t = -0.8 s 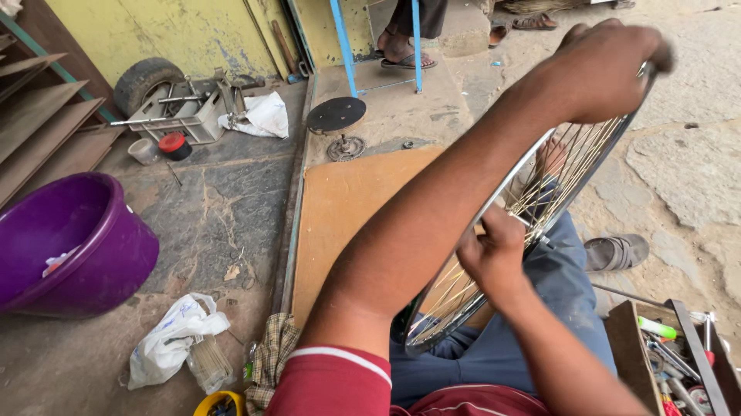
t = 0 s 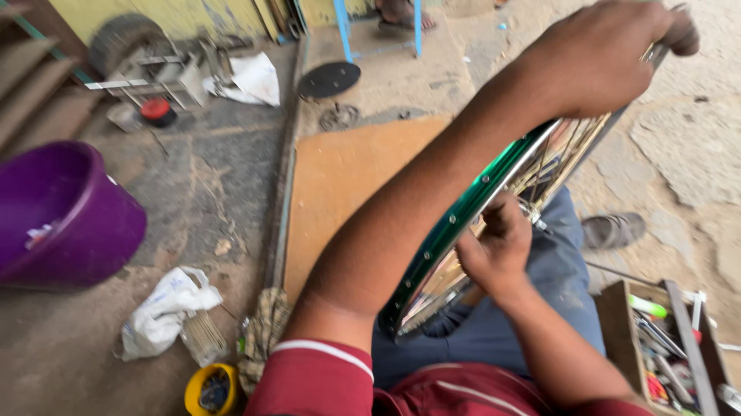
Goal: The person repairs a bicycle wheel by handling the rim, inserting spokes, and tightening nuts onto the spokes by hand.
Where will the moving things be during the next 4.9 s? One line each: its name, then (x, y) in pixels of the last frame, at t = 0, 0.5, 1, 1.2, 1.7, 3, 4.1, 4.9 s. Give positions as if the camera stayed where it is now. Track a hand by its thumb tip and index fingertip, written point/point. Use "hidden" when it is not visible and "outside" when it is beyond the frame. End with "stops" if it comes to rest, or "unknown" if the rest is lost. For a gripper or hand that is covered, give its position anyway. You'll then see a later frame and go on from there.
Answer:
green-rimmed spoked bicycle wheel: (519, 199) (500, 202) (502, 190) (498, 202) (492, 198) (504, 202) (489, 211) (481, 256)
left hand: (637, 46)/(685, 39) (610, 38)/(649, 24) (612, 36)/(640, 17) (616, 36)/(628, 23) (604, 37)/(609, 22) (534, 83)/(552, 51) (557, 107)/(561, 95) unknown
right hand: (455, 218)/(468, 209) (473, 246)/(467, 233) (463, 255)/(472, 237) (478, 260)/(483, 243) (453, 243)/(457, 225) (430, 236)/(440, 200) (450, 269)/(444, 272) (463, 291)/(452, 269)

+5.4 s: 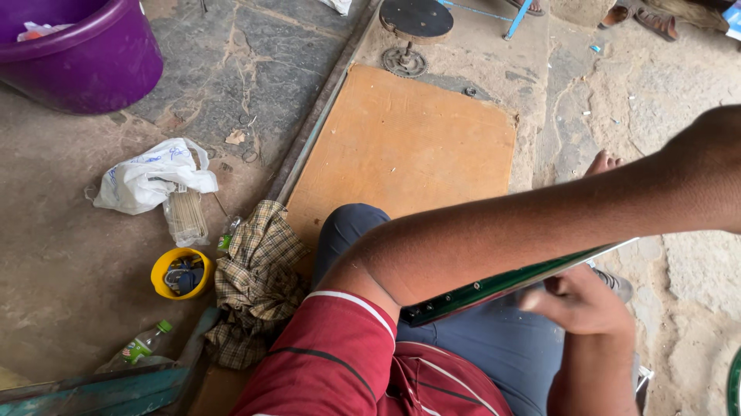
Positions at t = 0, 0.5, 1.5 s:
right hand: (529, 296)/(517, 263) (545, 283)/(528, 265) (518, 280)/(532, 261)

